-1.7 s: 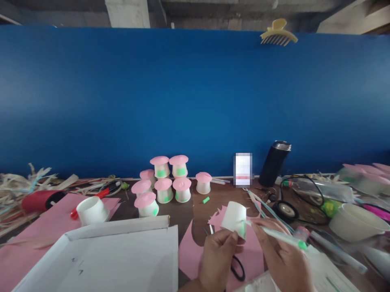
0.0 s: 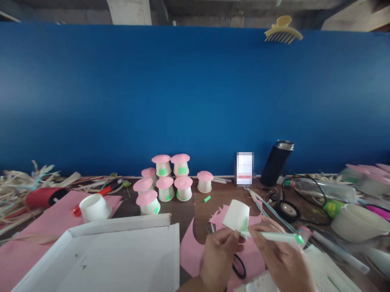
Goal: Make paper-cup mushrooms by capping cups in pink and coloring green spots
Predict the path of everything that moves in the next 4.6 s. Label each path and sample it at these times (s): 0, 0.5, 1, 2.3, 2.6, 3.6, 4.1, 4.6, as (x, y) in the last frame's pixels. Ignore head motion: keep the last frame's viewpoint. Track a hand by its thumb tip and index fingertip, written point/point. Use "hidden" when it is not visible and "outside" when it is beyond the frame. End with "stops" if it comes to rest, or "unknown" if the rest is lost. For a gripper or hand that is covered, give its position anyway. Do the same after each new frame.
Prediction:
right hand: (254, 235)/(250, 234) (253, 232)/(250, 230) (253, 232)/(249, 231) (255, 230)/(250, 225) (257, 230)/(252, 225) (256, 229)/(252, 226) stops

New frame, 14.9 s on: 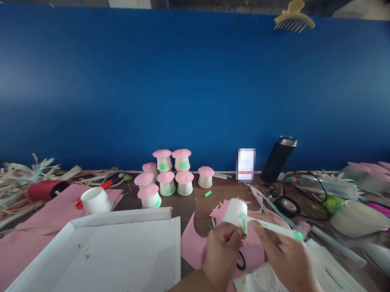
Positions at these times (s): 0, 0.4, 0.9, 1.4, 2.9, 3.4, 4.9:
left hand: (241, 227)/(248, 240) (242, 228)/(249, 242) (240, 227)/(247, 241) (239, 227)/(247, 239) (239, 225)/(246, 237) (239, 225)/(246, 236) (237, 221)/(244, 233)

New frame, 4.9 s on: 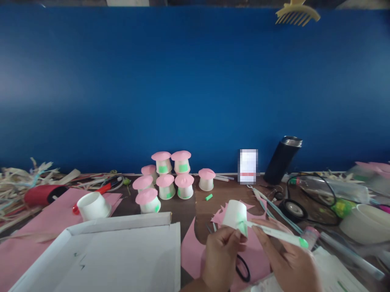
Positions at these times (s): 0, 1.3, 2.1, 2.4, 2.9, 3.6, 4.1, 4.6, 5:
left hand: (240, 228)/(248, 241) (241, 228)/(248, 241) (241, 230)/(250, 244) (243, 235)/(250, 251) stops

